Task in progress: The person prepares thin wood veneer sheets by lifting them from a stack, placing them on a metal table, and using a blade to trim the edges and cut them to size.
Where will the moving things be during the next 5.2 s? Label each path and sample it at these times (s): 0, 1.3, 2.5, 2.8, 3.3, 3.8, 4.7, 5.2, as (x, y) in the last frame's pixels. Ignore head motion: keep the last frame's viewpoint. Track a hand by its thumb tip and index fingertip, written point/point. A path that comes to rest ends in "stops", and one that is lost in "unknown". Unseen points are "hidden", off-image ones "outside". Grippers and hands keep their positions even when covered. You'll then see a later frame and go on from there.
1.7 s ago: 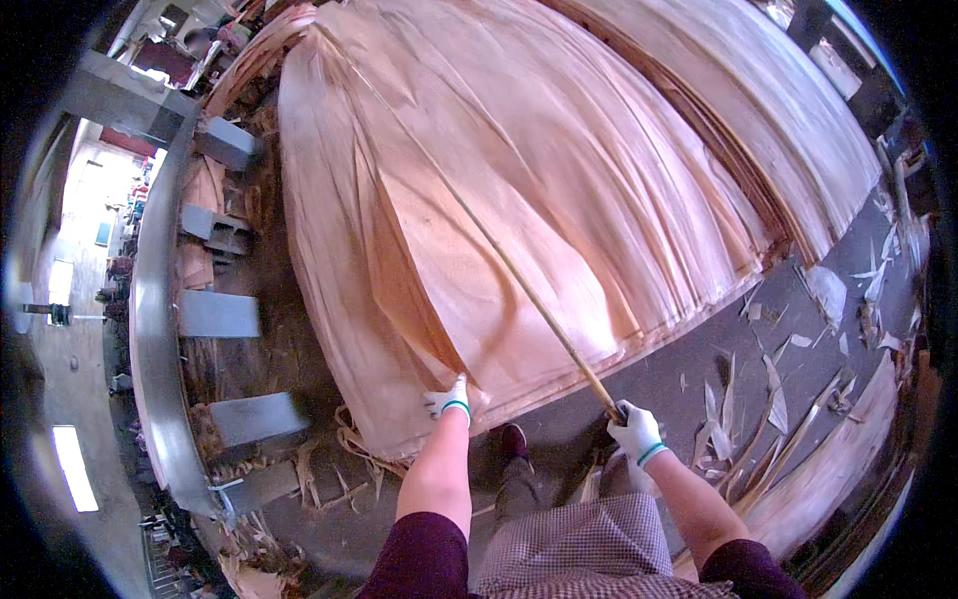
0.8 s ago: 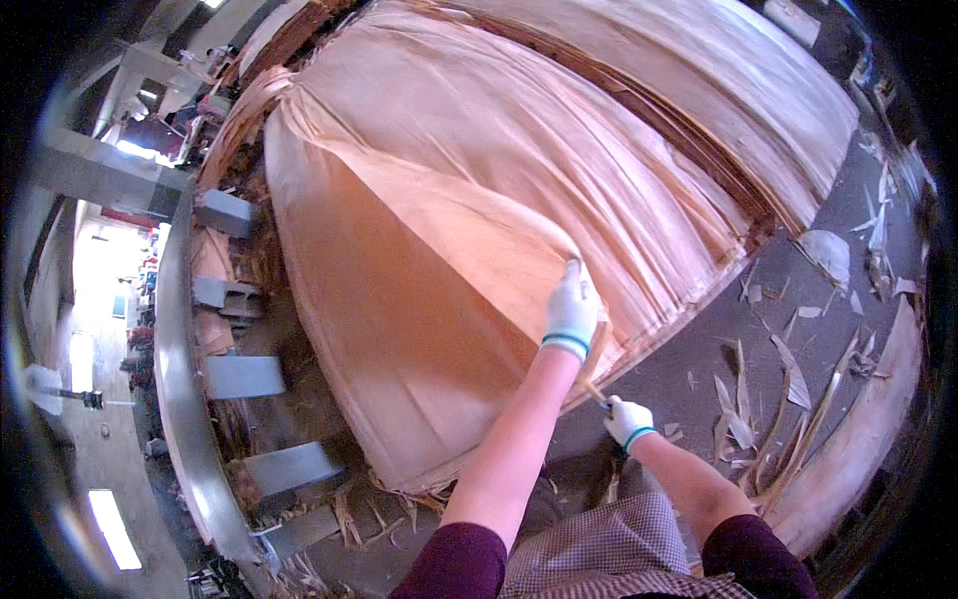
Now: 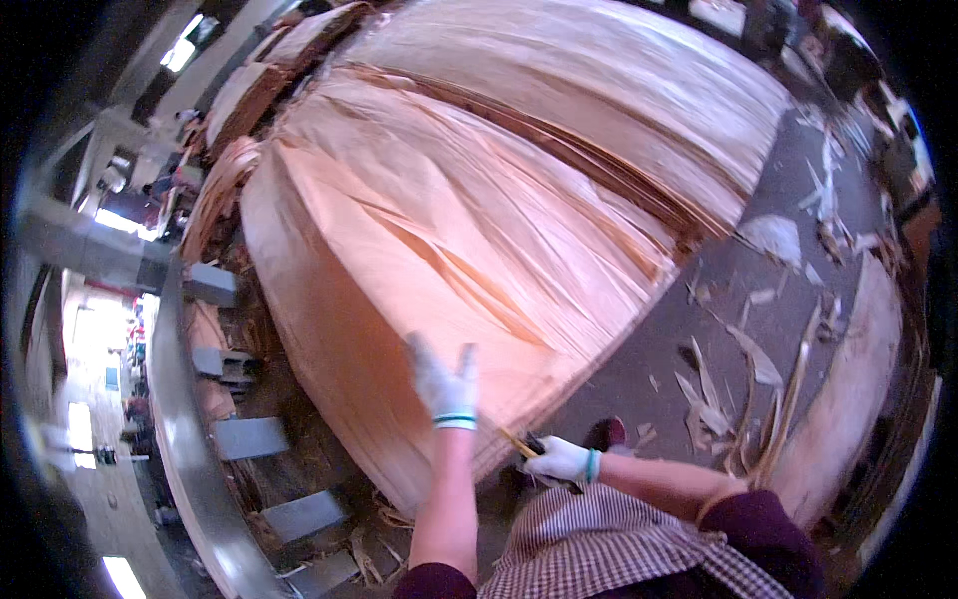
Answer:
thin wood veneer sheet: (412, 270) outside outside (228, 589) (222, 580) (219, 590) (206, 571) (210, 544)
long bamboo stick: (512, 439) outside outside outside outside outside outside outside
small dark blade: (533, 445) outside outside outside outside outside (239, 598) (272, 580)
left hand: (471, 347)/(427, 337) outside outside outside outside outside (235, 597)/(233, 592) (240, 584)/(242, 580)
right hand: (524, 470)/(535, 474) outside outside outside outside outside outside/(238, 598) (265, 576)/(269, 574)

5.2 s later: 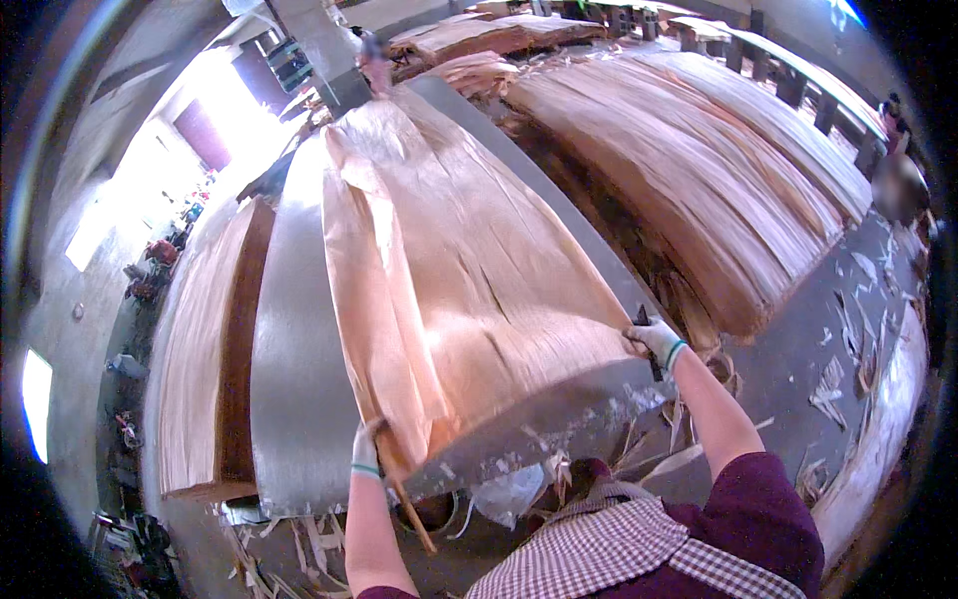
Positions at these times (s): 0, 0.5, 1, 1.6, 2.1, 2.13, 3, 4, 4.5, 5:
thin wood veneer sheet: (449, 270) (445, 315) (467, 260) (479, 280) (468, 279) (468, 278) (396, 313) (407, 300) (427, 339) (432, 315)
long bamboo stick: (410, 512) (411, 559) (423, 494) (452, 481) (452, 481) (452, 481) (452, 481) (305, 354) (453, 332) (471, 300)
small dark blade: (647, 332) (637, 421) (652, 335) (675, 350) hidden hidden hidden (373, 465) (576, 485) (591, 475)
left hand: (367, 428)/(371, 422) (382, 471)/(375, 462) (388, 406)/(386, 399) (409, 421)/(379, 411) (487, 401)/(450, 374) (479, 402)/(444, 377) (326, 468)/(318, 454) (350, 482)/(344, 474) (387, 477)/(379, 460) (480, 434)/(468, 427)
right hand: (609, 338)/(610, 341) (614, 429)/(624, 417) (632, 350)/(634, 347) (660, 352)/(660, 364) (842, 500)/(824, 543) (845, 511)/(832, 548) outside (366, 479)/(369, 475) (559, 493)/(564, 485) (572, 481)/(576, 477)

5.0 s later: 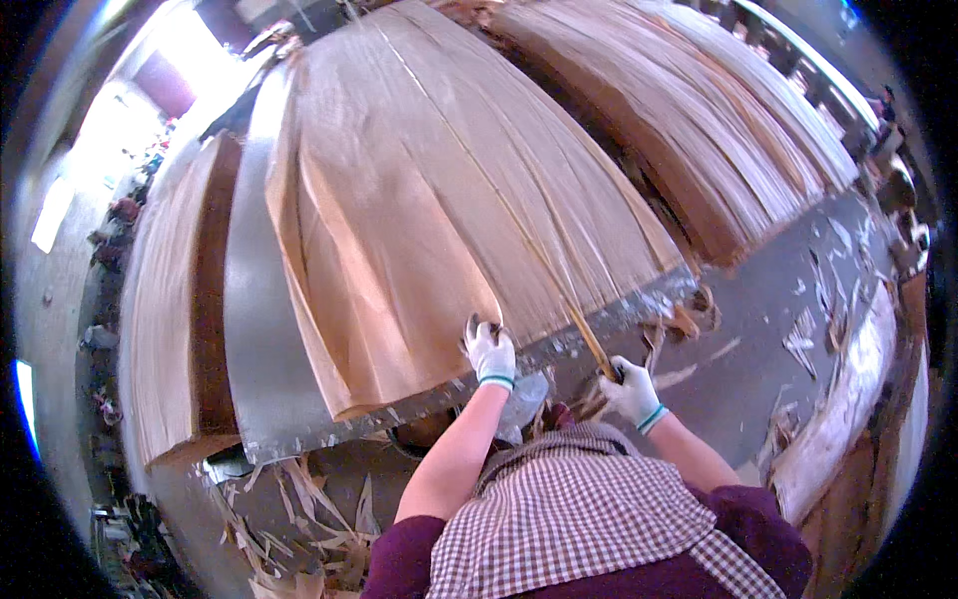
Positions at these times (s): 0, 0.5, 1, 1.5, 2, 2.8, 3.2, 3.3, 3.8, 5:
thin wood veneer sheet: (442, 202) (389, 203) (362, 222) (366, 232) (358, 228) (382, 224) (399, 263) (415, 294) stops
long bamboo stick: (491, 183) (394, 209) (261, 255) (251, 259) (266, 246) (315, 221) (458, 227) (489, 213) (469, 250) (469, 250)
small dark blade: (614, 373) (520, 389) (354, 358) (350, 353) (391, 355) (443, 323) (546, 294) (564, 274) (552, 370) (541, 433)
left hand: (492, 332)/(478, 326) (231, 367)/(232, 361) (230, 424)/(233, 407) (246, 450)/(248, 440) (255, 448)/(269, 436) (316, 426)/(314, 426) (318, 449)/(313, 450) (335, 456)/(330, 454) (498, 408)/(479, 393) (528, 462)/(532, 454)
right hand: (595, 380)/(598, 376) (510, 398)/(515, 389) (345, 372)/(351, 368) (342, 371)/(344, 368) (381, 372)/(381, 368) (433, 343)/(433, 338) (544, 302)/(547, 296) (553, 285)/(557, 276) (544, 370)/(542, 362) (546, 444)/(536, 444)

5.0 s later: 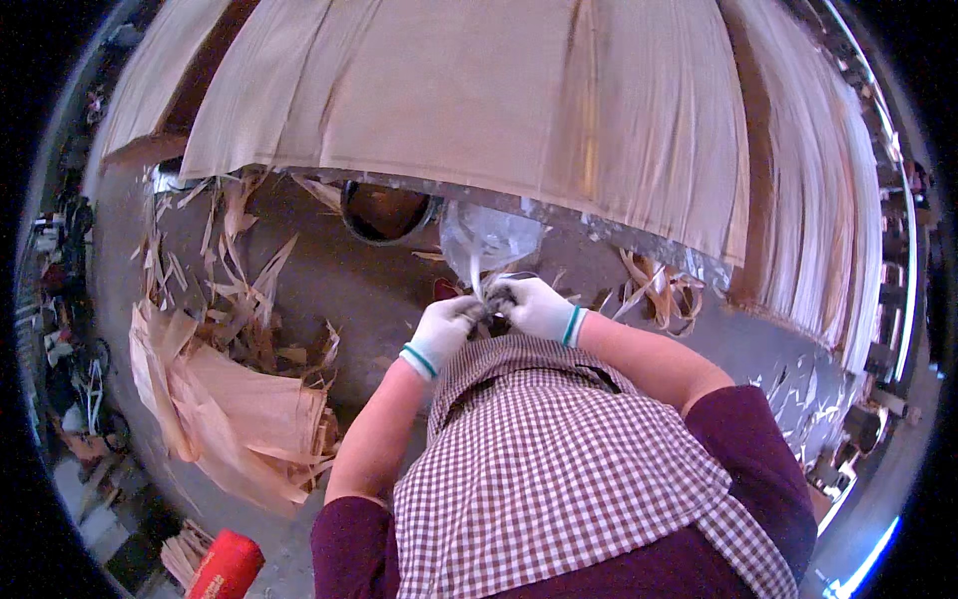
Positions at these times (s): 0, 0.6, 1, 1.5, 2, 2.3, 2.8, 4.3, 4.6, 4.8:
thin wood veneer sheet: (472, 90) (472, 90) (472, 90) (472, 90) (472, 90) (472, 90) (472, 90) (472, 90) outside outside
small dark blade: (503, 294) (435, 250) (450, 214) (632, 332) (279, 250) (185, 226) (142, 192) (212, 65) (212, 45) (216, 24)
white tape strip: (476, 277) (415, 270) (379, 216) (541, 285) (323, 214) (182, 260) (132, 201) (213, 64) (239, 30) (243, 10)
left hand: (470, 313)/(479, 308) (387, 290)/(379, 257) (437, 250)/(412, 212) (416, 266)/(397, 231) (277, 284)/(278, 263) (173, 247)/(179, 235) (125, 196)/(130, 188) outside outside outside
right hand: (500, 308)/(489, 301) (420, 262)/(432, 257) (440, 220)/(458, 222) (622, 335)/(627, 335) (263, 270)/(267, 275) (179, 241)/(181, 233) (139, 201)/(141, 198) (228, 47)/(233, 48) (229, 32)/(234, 37) (232, 13)/(235, 17)

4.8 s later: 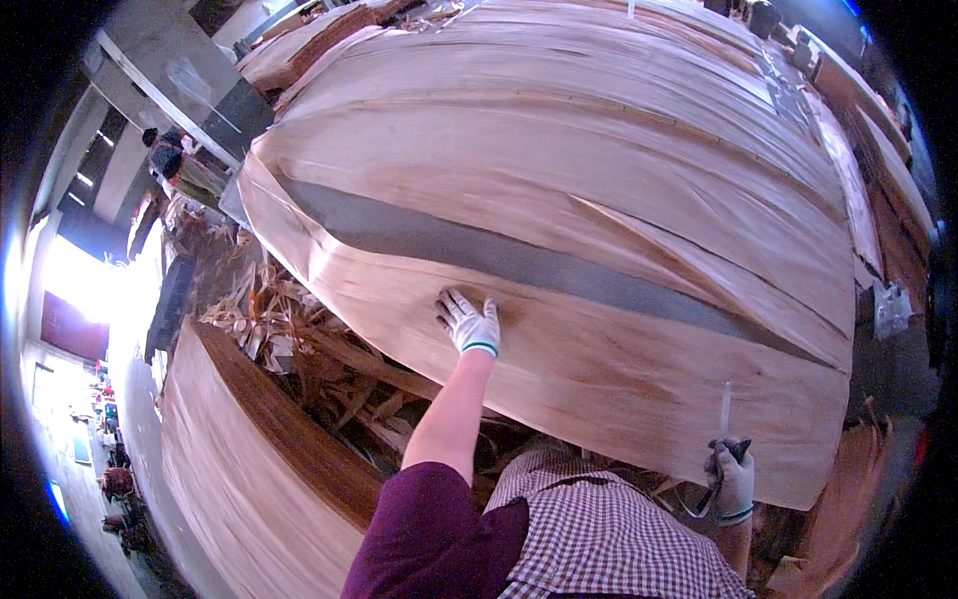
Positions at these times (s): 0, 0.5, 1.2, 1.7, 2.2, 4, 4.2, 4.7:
thin wood veneer sheet: (569, 217) (544, 218) (669, 248) (737, 273) (762, 284) (588, 269) stops
small dark blade: (721, 472) (704, 460) (855, 477) (841, 384) (848, 389) (819, 358) (795, 321) (807, 350)
white tape strip: (723, 427) (701, 407) (790, 503) (795, 425) (801, 427) (801, 395) (776, 392) (791, 391)
left hand: (487, 300)/(445, 290) (492, 248)/(464, 227) (549, 277)/(547, 246) (690, 403)/(711, 367) (757, 408)/(773, 377) (791, 326)/(805, 301) (786, 312)/(802, 284) (789, 316)/(799, 296)
right hand: (723, 444)/(716, 446) (700, 435)/(696, 438) (851, 463)/(846, 459) (839, 374)/(836, 373) (845, 377)/(839, 377) (820, 331)/(814, 335) (792, 303)/(789, 311) (803, 325)/(797, 332)

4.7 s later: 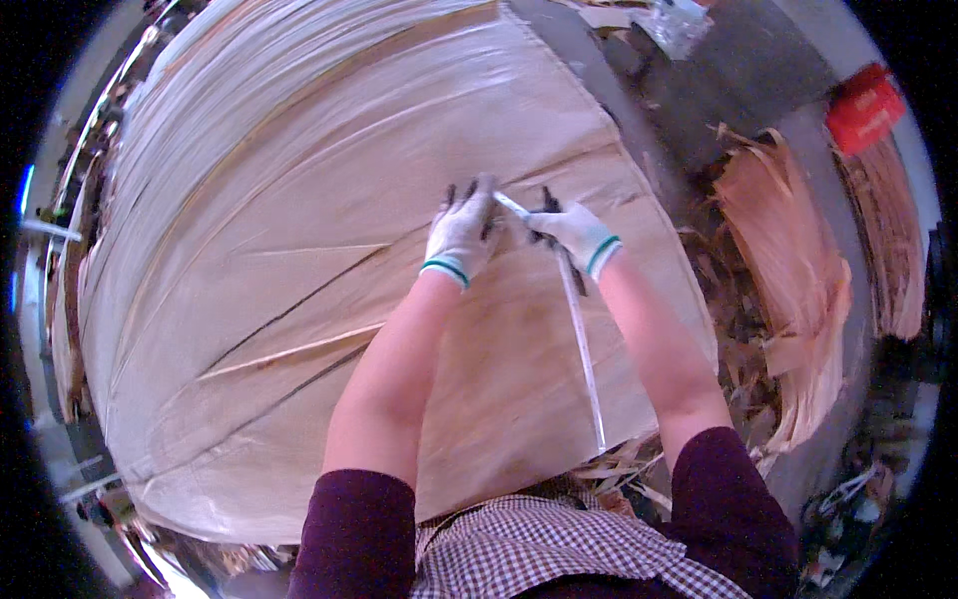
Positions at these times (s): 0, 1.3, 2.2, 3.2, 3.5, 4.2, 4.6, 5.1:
small dark blade: (563, 240) (311, 345) (350, 445) (353, 393) (304, 487) (253, 477) (260, 456) (201, 514)
white tape strip: (576, 314) (293, 343) (347, 456) (330, 379) (321, 509) (267, 496) (277, 482) (199, 513)
left hand: (497, 223)/(491, 184) (282, 349)/(271, 315) (316, 444)/(292, 414) (316, 415)/(296, 383) (255, 463)/(232, 444) (231, 447)/(217, 425) (231, 445)/(213, 422) (181, 476)/(167, 462)
right hand: (525, 220)/(529, 229) (286, 328)/(293, 339) (317, 424)/(323, 429) (339, 400)/(341, 393) (295, 490)/(298, 487) (230, 467)/(242, 463) (258, 460)/(259, 456) (194, 508)/(197, 507)

